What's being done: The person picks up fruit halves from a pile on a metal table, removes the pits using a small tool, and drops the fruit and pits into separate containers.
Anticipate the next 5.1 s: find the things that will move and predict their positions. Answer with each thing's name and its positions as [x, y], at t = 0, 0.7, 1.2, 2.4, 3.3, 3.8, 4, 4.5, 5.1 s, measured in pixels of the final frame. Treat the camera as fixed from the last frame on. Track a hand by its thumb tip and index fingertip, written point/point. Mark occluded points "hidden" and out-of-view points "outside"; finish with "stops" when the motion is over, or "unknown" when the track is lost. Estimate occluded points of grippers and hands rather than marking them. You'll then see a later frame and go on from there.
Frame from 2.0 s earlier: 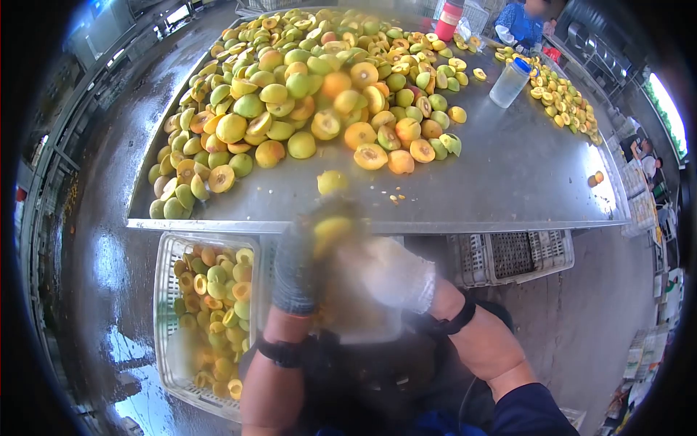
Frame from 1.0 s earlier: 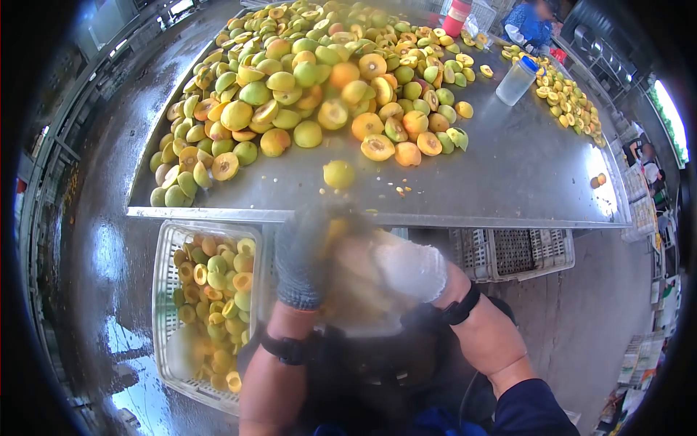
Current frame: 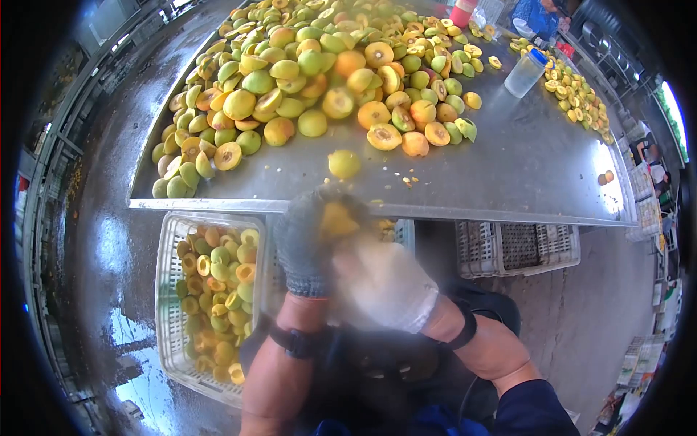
small metal pitting tool: hidden [401, 199] hidden [409, 176] hidden hidden hidden hidden hidden
yellow-green peach half: [343, 165] [343, 165] [332, 163] [355, 197] [347, 204] [339, 212] [350, 225] stops
left hand: [315, 199]/[331, 192] [288, 208]/[289, 209] [242, 216]/[233, 206] [380, 202]/[363, 174] [330, 184]/[350, 179] [344, 203]/[347, 191] [359, 225]/[365, 207] [384, 235]/[360, 210] [332, 195]/[345, 199]
right hand: [334, 263]/[339, 255] [391, 222]/[385, 203] [334, 177]/[342, 150] [416, 200]/[407, 195] [361, 235]/[373, 220] [346, 249]/[365, 237] [359, 257]/[373, 243] [364, 251]/[377, 241] [353, 261]/[363, 254]

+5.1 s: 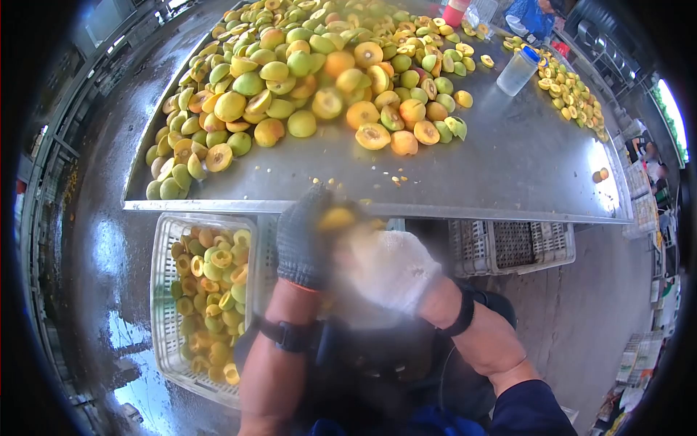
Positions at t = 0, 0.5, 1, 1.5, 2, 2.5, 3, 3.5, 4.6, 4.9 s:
small metal pitting tool: hidden hidden hidden hidden [322, 260] [344, 267] [322, 280] [319, 288] [343, 231] [364, 232]
yellow-green peach half: [335, 219] [337, 220] [328, 217] [331, 224] [320, 221] [238, 241] hidden hidden hidden hidden
left hand: [318, 195]/[332, 199] [359, 223]/[336, 200] [304, 183]/[320, 191] [329, 206]/[334, 206] [287, 194]/[324, 187] [234, 225]/[244, 208] [155, 270]/[147, 267] [262, 231]/[263, 227] [340, 247]/[332, 237] [297, 242]/[294, 230]
right hand: [338, 259]/[350, 253] [343, 252]/[350, 250] [336, 270]/[332, 258] [342, 232]/[343, 262] [352, 253]/[319, 275] [343, 265]/[326, 256] [322, 288]/[309, 281] [314, 280]/[319, 291] [361, 261]/[361, 212] [366, 256]/[360, 218]

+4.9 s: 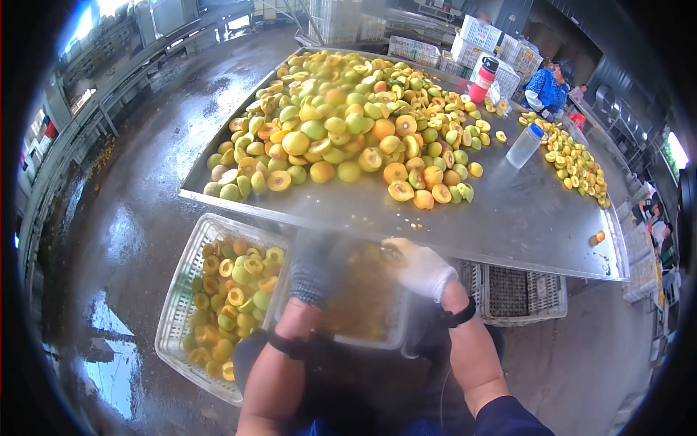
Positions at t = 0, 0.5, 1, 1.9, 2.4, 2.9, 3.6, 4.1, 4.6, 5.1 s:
small metal pitting tool: [390, 251] [332, 105] [361, 178] [377, 204] [389, 225] hidden hidden hidden hidden hidden
golden peach half: hidden hidden hidden [373, 215] [361, 218] [358, 219] [357, 223] [354, 228] [375, 219] [358, 232]
orange-skinned peach half: [321, 171] [321, 171] [308, 210] stops
large yellow peach half: [295, 143] [295, 143] [298, 188] stops
left hand: [346, 245]/[343, 239] [356, 241]/[352, 239] [353, 240]/[349, 238] [388, 222]/[370, 195] [349, 208]/[363, 199] [359, 207]/[357, 196] [363, 227]/[356, 204] [356, 223]/[358, 216] [386, 212]/[383, 201] [362, 216]/[364, 219]
right hand: [389, 267]/[389, 241] [321, 121]/[331, 99] [358, 186]/[356, 174] [377, 228]/[376, 238] [389, 232]/[385, 228] [378, 243]/[382, 230] [353, 248]/[365, 244] [356, 243]/[362, 249] [382, 231]/[377, 236] [361, 254]/[368, 254]

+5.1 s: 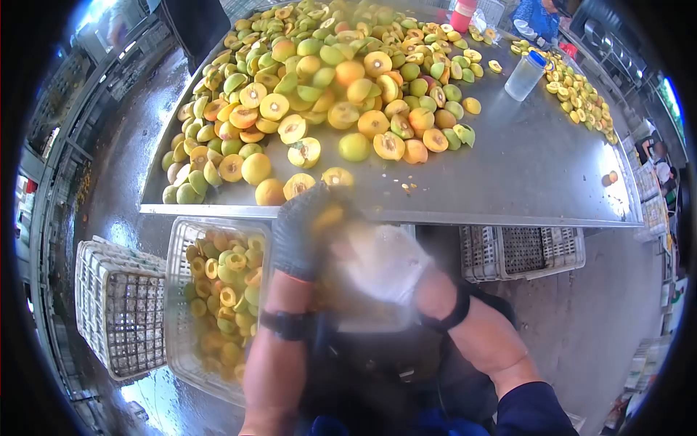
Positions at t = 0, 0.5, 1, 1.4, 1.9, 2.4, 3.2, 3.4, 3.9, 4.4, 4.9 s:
small metal pitting tool: hidden hidden hidden hidden hidden hidden hidden hidden [294, 136] [285, 198] [358, 219]
golden peach half: [327, 219] [334, 211] hidden hidden hidden [351, 230] [303, 225] [279, 231] hidden hidden hidden
pale yellow peach half: [304, 153] [304, 153] [304, 153] [304, 153] [304, 153] [304, 153] [304, 153] [304, 153] [298, 154] [302, 213] [358, 242]
left hand: [328, 198]/[333, 198] [323, 185]/[346, 185] [343, 208]/[347, 194] [350, 209]/[350, 192] [340, 198]/[345, 204] [336, 195]/[344, 200] [287, 204]/[302, 194] [286, 223]/[272, 196] [194, 225]/[189, 216] [271, 207]/[270, 197] [333, 240]/[333, 234]
right hand: [334, 251]/[345, 245] [343, 228]/[347, 239] [340, 237]/[344, 258] [352, 237]/[349, 230] [343, 248]/[345, 247] [346, 247]/[347, 256] [359, 276]/[350, 234] [356, 281]/[349, 244] [287, 175]/[306, 143] [290, 241]/[281, 183] [361, 260]/[360, 203]

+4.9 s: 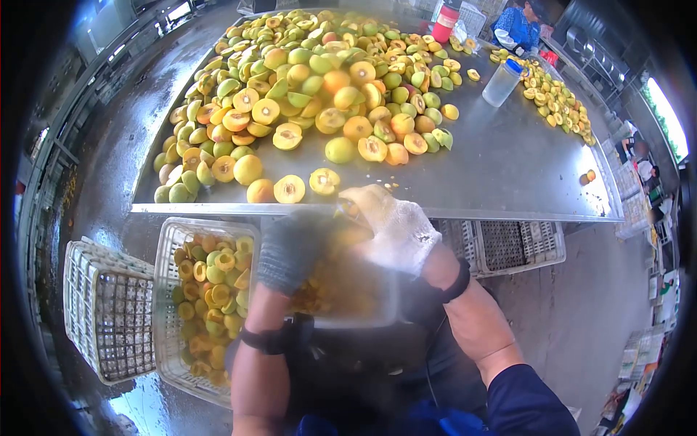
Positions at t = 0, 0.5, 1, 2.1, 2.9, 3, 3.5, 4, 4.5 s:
small metal pitting tool: [347, 209] [363, 203] [380, 196] hidden hidden hidden hidden hidden hidden
pale yellow peach half: [346, 234] [349, 244] [337, 213] [327, 200] [333, 211] [332, 213] [353, 224] [341, 215] [348, 203]
left hand: [324, 230]/[324, 225] [347, 232]/[337, 209] [355, 216]/[336, 177] [292, 186]/[324, 176] [333, 208]/[332, 191] [329, 208]/[327, 190] [352, 206]/[361, 204] [349, 215]/[351, 202] [357, 202]/[350, 185]
right hand: [351, 248]/[349, 195] [358, 262]/[346, 192] [360, 213]/[363, 188] [332, 228]/[348, 222] [334, 239]/[352, 233] [334, 237]/[350, 232] [345, 243]/[349, 255] [348, 249]/[357, 243] [354, 223]/[360, 243]

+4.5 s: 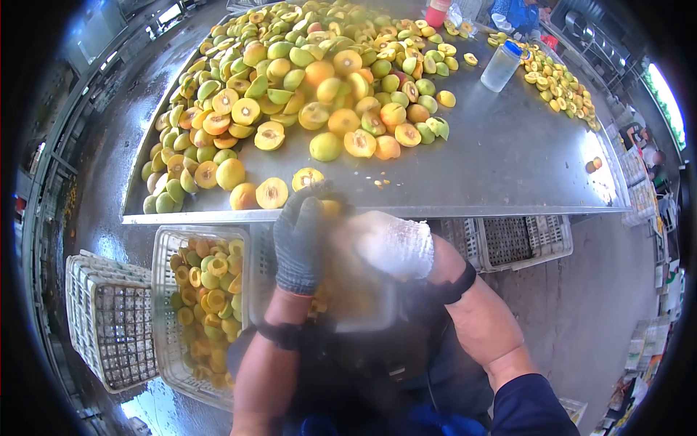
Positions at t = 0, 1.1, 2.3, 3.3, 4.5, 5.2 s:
pale yellow peach half: [329, 208] [333, 222] hidden hidden hidden hidden
peach half with reddish center: [271, 193] [271, 193] [266, 194] [307, 212] [316, 225] [311, 219]
left hand: [335, 209]/[328, 188] [325, 208]/[332, 201] [208, 221]/[210, 215] [286, 195]/[310, 180] [329, 225]/[319, 215] [290, 205]/[305, 206]
right hand: [332, 233]/[342, 253] [333, 253]/[347, 246] [266, 195]/[267, 180] [319, 235]/[330, 224] [318, 257]/[333, 260] [312, 241]/[321, 246]

